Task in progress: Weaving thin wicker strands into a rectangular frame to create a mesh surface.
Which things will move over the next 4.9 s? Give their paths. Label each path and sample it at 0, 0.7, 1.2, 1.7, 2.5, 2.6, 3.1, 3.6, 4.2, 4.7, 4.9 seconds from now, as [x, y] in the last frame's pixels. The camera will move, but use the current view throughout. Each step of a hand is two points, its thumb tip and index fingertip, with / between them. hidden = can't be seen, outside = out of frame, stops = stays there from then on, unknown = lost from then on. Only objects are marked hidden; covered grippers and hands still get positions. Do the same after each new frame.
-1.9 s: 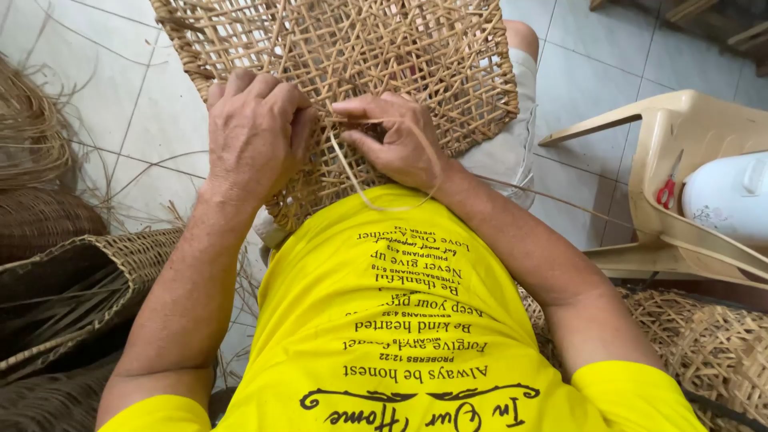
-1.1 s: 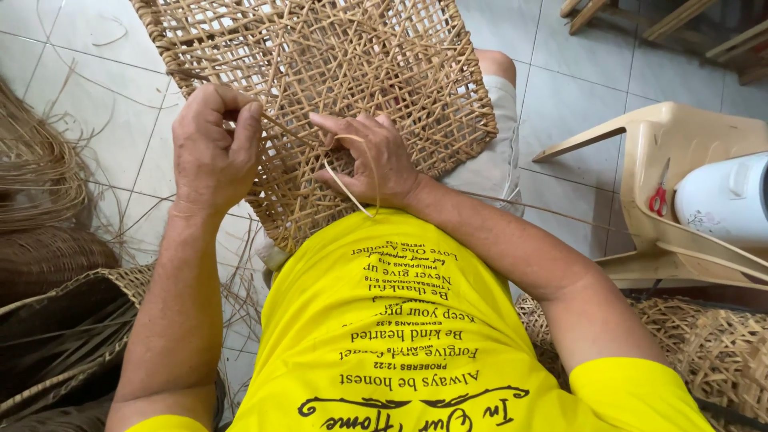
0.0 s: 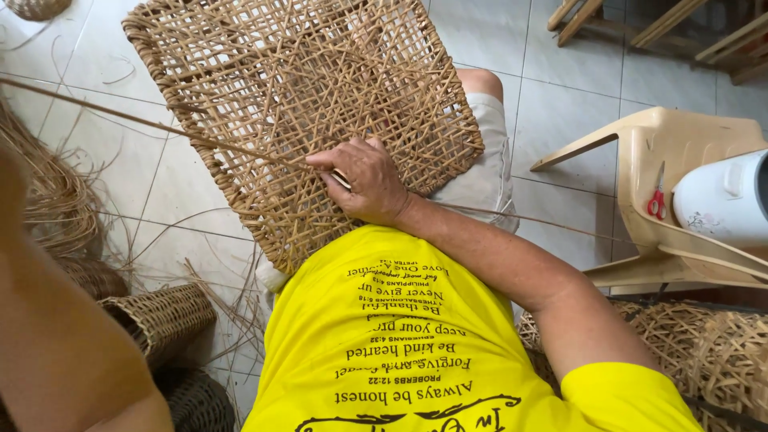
rectangular woven wicker frame: [302, 102] [301, 109] [305, 106] [305, 111] [307, 114] [309, 114] [318, 115] [316, 112] stops
thin wicker strand: [168, 128] [237, 143] [152, 147] [156, 142] [127, 178] [134, 186] [142, 185] [133, 188] stops
right hand: [325, 172]/[309, 158] [341, 159]/[325, 155] [336, 175]/[327, 176] [334, 176]/[325, 177] [443, 135]/[453, 103] [450, 133]/[467, 95] [440, 132]/[467, 88] [441, 132]/[467, 96] [440, 132]/[466, 96] [440, 131]/[472, 94] [436, 121]/[461, 84]

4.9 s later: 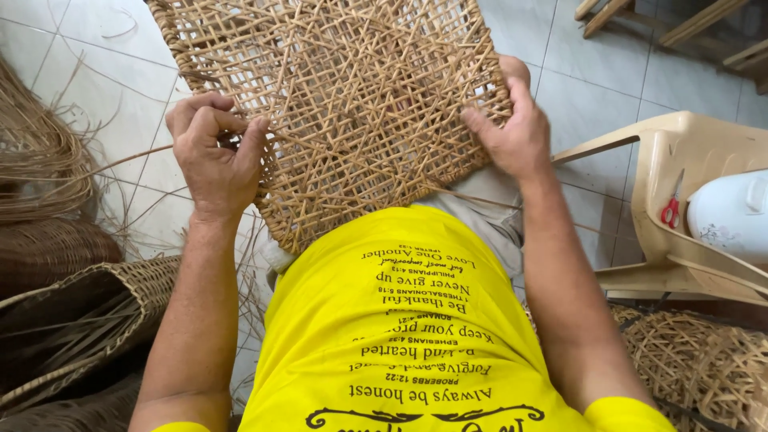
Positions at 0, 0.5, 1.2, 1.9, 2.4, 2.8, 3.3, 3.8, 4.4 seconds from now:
thin wicker strand: [134, 156] [98, 129] [93, 109] [176, 136] [78, 51] [111, 93] [377, 196] [399, 228] [399, 233]
left hand: [264, 113]/[243, 129] [251, 118]/[229, 133] [258, 106]/[227, 113] [120, 160]/[107, 121] [21, 43]/[24, 58] unknown
right hand: [466, 104]/[497, 65] [489, 81]/[510, 57] [470, 80]/[502, 47] [291, 172]/[268, 167] [308, 159]/[286, 141] [298, 118]/[261, 90] [285, 162]/[272, 130] [297, 126]/[289, 106] [290, 133]/[279, 111]

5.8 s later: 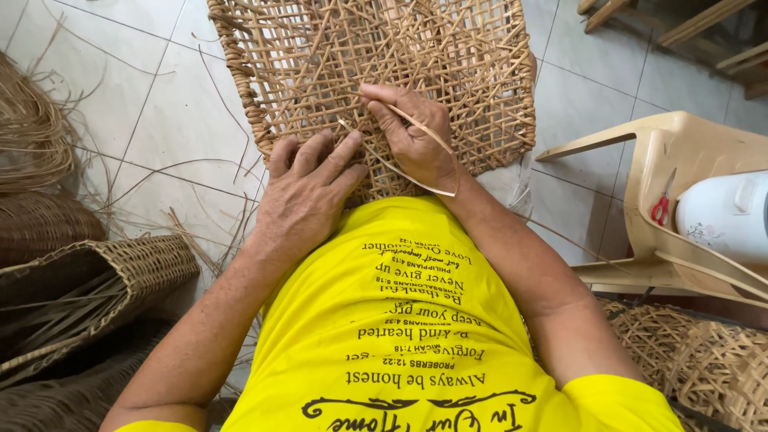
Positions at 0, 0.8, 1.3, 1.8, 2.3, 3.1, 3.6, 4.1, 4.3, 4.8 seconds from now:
thin wicker strand: [454, 194] [458, 195] [459, 196] [473, 185] [492, 170] [479, 181] [462, 197] [435, 224] stops
left hand: [349, 190]/[361, 172] outside unknown
right hand: [370, 103]/[356, 90] [368, 107]/[360, 90] [373, 100]/[360, 88] [387, 92]/[377, 79] [427, 58]/[417, 42] [478, 65]/[473, 47] [427, 85]/[417, 72] [358, 122]/[342, 110] stops

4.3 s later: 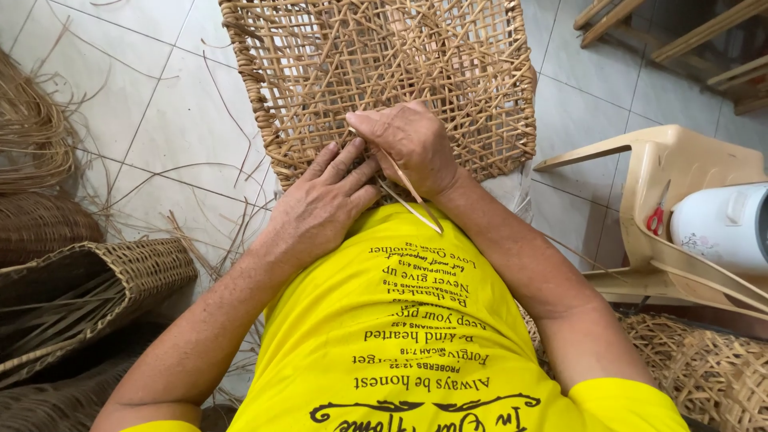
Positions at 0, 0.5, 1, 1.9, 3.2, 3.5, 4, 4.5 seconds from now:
right hand: [367, 130]/[346, 119] [371, 127]/[351, 116] [369, 127]/[349, 116] [378, 122]/[362, 106] [375, 126]/[358, 109] [374, 127]/[356, 111] [372, 125]/[356, 109] [364, 123]/[346, 113]

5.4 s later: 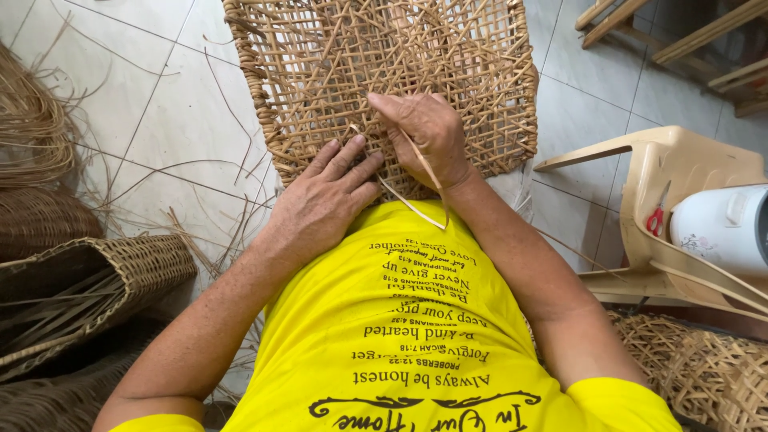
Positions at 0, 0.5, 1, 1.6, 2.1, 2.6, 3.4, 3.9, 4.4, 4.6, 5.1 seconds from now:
thin wicker strand: [444, 227] [445, 227] [445, 229] [443, 229] [456, 198] [464, 203] [463, 202] [463, 200] [460, 202] [459, 200] [447, 210]
left hand: [368, 201]/[376, 190] [371, 201]/[376, 191] [372, 201]/[378, 190] [371, 203]/[384, 186] [368, 204]/[380, 190] [350, 188]/[363, 183] [330, 123]/[326, 125] [330, 127]/[325, 129] [323, 119]/[320, 123] [323, 119]/[314, 122] [320, 112]/[313, 114]
right hand: [383, 115]/[370, 98] [380, 120]/[367, 102] [374, 126]/[358, 111] [367, 140]/[344, 133] [367, 122]/[355, 110] [367, 128]/[359, 118] [368, 128]/[356, 114] [368, 127]/[357, 115] [368, 127]/[357, 118] [370, 129]/[358, 119] [362, 133]/[352, 121]

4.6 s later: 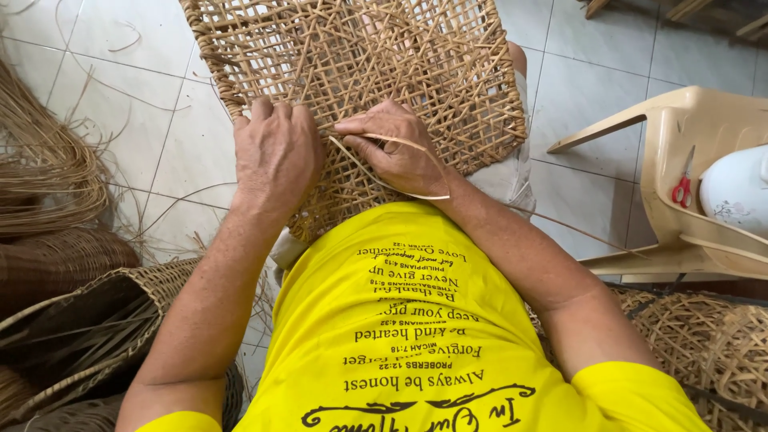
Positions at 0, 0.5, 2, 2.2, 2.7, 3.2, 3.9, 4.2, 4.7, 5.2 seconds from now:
thin wicker strand: [446, 197] [435, 208] [408, 190] [370, 188] [329, 175] [348, 162] [352, 160] [275, 120] [274, 120] [266, 119]
left hand: [303, 135]/[297, 139] [298, 129]/[293, 131] [264, 128]/[254, 130] [219, 100]/[205, 113] [198, 88]/[195, 95] [245, 81]/[235, 70] [281, 130]/[303, 118] [224, 92]/[239, 80] [230, 92]/[243, 83] [232, 96]/[246, 85]
right hand: [346, 139]/[334, 131] [341, 143]/[329, 134] [338, 141]/[333, 132] [331, 141]/[337, 134] [326, 163]/[338, 137] [323, 140]/[336, 134] [326, 138]/[337, 135] [329, 139]/[338, 130] [333, 142]/[333, 141] [323, 129]/[341, 134]

